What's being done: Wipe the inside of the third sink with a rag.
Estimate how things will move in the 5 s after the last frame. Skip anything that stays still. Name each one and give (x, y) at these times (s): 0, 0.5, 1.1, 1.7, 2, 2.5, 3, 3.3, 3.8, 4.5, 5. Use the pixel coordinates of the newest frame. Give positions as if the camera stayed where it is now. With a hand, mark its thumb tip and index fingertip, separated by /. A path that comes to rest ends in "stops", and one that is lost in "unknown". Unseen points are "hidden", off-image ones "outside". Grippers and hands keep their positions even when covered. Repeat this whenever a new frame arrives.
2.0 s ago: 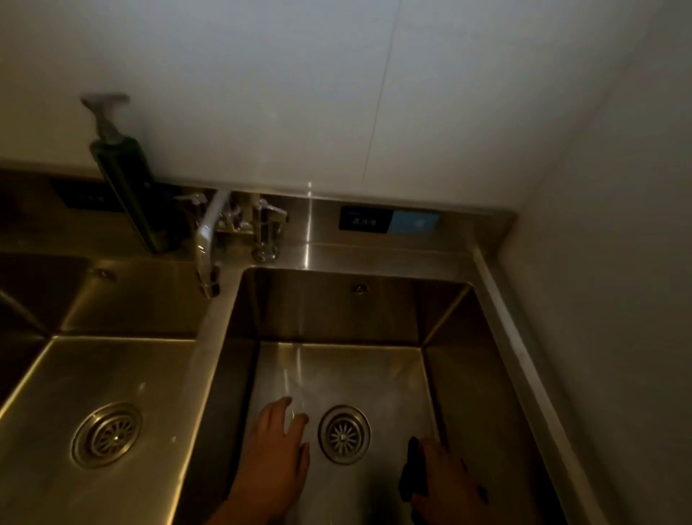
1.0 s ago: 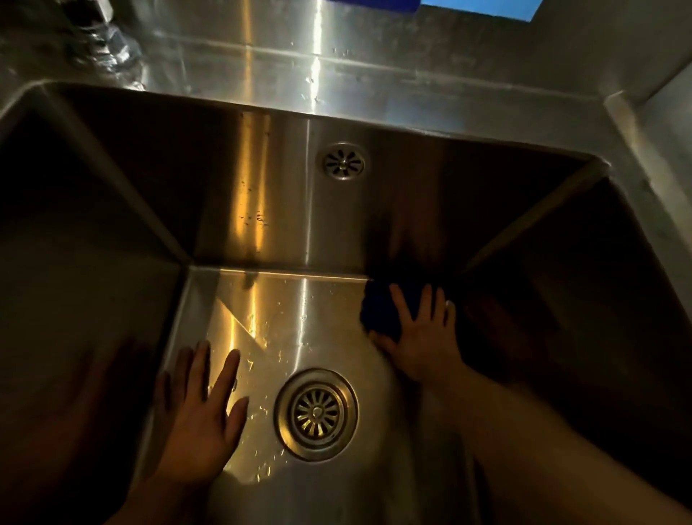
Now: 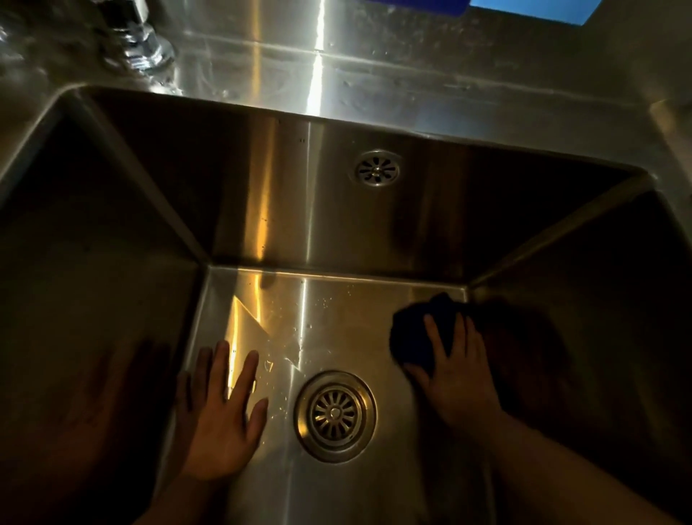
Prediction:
dark blue rag: (427, 333) (378, 298) (248, 295) outside outside (269, 309) (257, 486) (247, 521) (337, 319) (255, 329) outside
left hand: (263, 397)/(250, 356) (239, 360)/(221, 324) (253, 314)/(222, 273) outside outside/(239, 515) (282, 331)/(285, 291) (258, 520)/(270, 460) outside/(272, 504) (359, 346)/(361, 302) (266, 359)/(269, 316) outside/(307, 502)
right hand: (411, 353)/(433, 314) (333, 306)/(384, 277) (257, 315)/(271, 278) (397, 426)/(404, 378) (393, 423)/(403, 386) (393, 422)/(401, 386) (390, 426)/(401, 385) (391, 425)/(402, 384) (392, 423)/(403, 385) (392, 423)/(399, 389) (416, 411)/(419, 359)

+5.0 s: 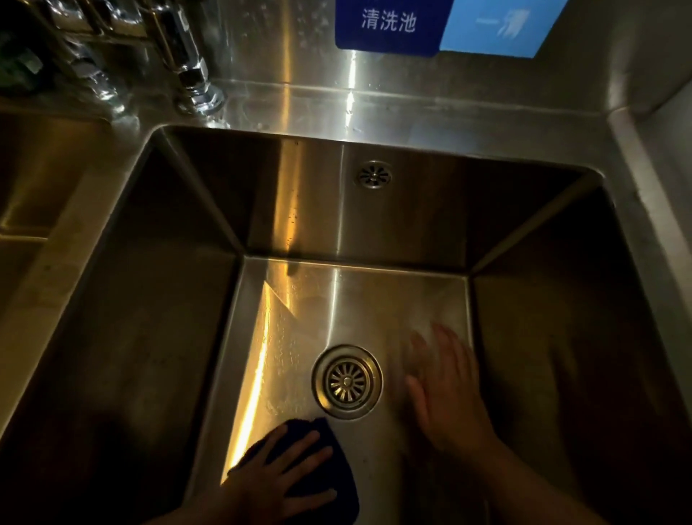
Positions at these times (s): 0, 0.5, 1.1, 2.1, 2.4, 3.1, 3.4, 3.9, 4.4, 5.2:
dark blue rag: (303, 474) (391, 503) (432, 342) (281, 289) (288, 335) (264, 448) (293, 354) (317, 278) (391, 304) (321, 404)
left hand: (313, 496)/(323, 451) (371, 470)/(388, 448) (273, 374)/(262, 340) (292, 287)/(279, 251) (297, 350)/(303, 307) (272, 468)/(296, 445) (305, 373)/(314, 334) (317, 288)/(317, 262) (385, 318)/(405, 289) unknown
right hand: (411, 374)/(417, 333) (400, 436)/(428, 396) (406, 344)/(421, 317) (311, 300)/(321, 274) (416, 347)/(422, 328) (406, 392)/(421, 360) (407, 398)/(424, 369) (408, 399)/(425, 371) (408, 394)/(424, 368) (417, 344)/(433, 333)

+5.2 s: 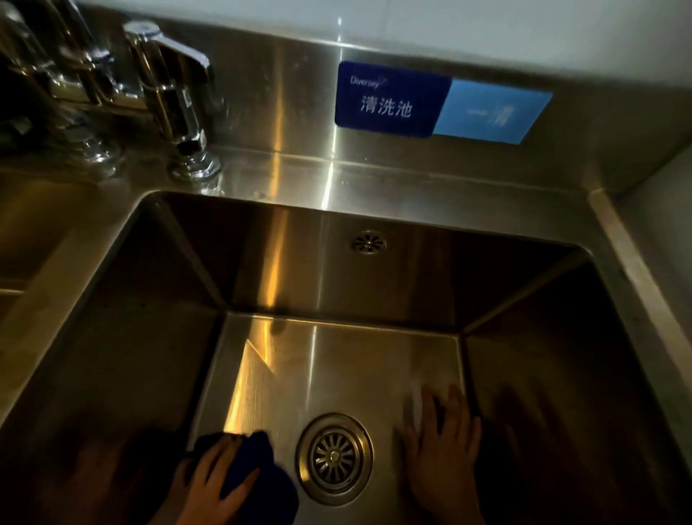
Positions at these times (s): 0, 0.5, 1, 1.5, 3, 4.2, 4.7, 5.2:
dark blue rag: (304, 487) outside outside outside outside (251, 501) (272, 344) outside
right hand: (411, 416)/(427, 399) (409, 452)/(414, 413) (404, 445)/(407, 406) outside outside/(317, 465) (398, 498)/(401, 455) (402, 506)/(405, 459) (398, 500)/(403, 454)

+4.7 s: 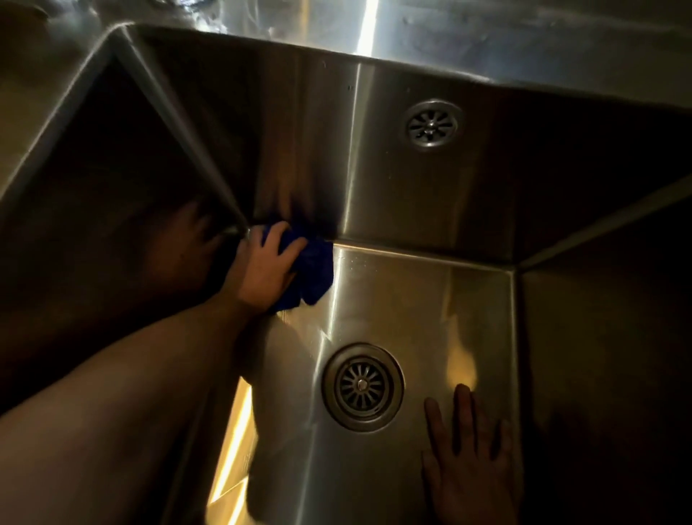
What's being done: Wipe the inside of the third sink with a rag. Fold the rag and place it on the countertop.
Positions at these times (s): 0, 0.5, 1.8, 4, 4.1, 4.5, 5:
dark blue rag: (297, 268) (227, 493) (437, 308) hidden hidden hidden hidden
left hand: (289, 271)/(294, 238) outside/(285, 493) (432, 320)/(449, 300) unknown

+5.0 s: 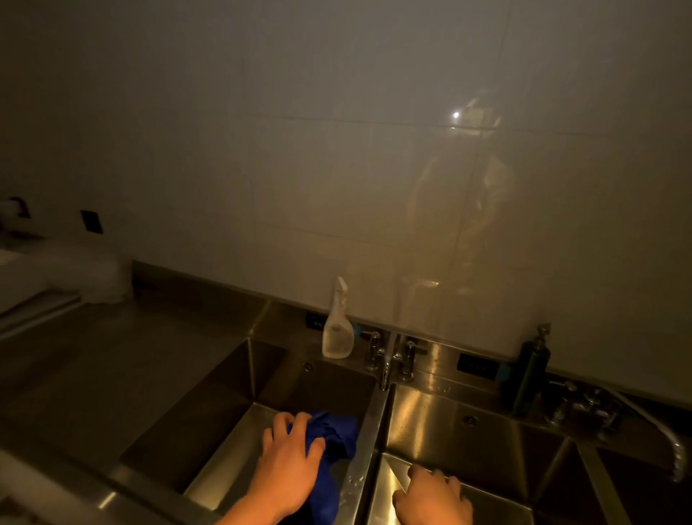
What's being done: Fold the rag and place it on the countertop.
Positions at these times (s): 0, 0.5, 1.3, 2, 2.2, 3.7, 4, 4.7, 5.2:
dark blue rag: (327, 455) (236, 413) (189, 363) (89, 307) (80, 306) (106, 374) (112, 385) (123, 345) (79, 302)
left hand: (320, 431)/(313, 411) (242, 395)/(238, 379) (202, 363)/(195, 339) (100, 299)/(92, 293) (84, 286)/(93, 286) (70, 345)/(85, 341) (94, 342)/(102, 335) (88, 299)/(93, 292) (75, 272)/(107, 256)
right hand: (385, 484)/(404, 460) (280, 431)/(307, 417) (198, 363)/(219, 327) (115, 289)/(101, 287) (122, 274)/(110, 272) (194, 366)/(209, 349) (218, 366)/(228, 354) (223, 316)/(225, 319) (131, 268)/(128, 265)

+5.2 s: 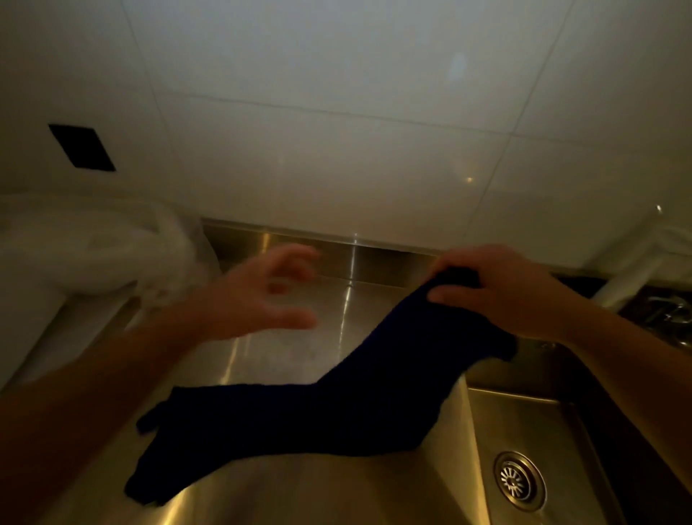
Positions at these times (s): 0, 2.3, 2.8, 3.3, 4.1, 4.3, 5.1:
dark blue rag: (351, 401) hidden hidden hidden (375, 426) (376, 421) (382, 409)

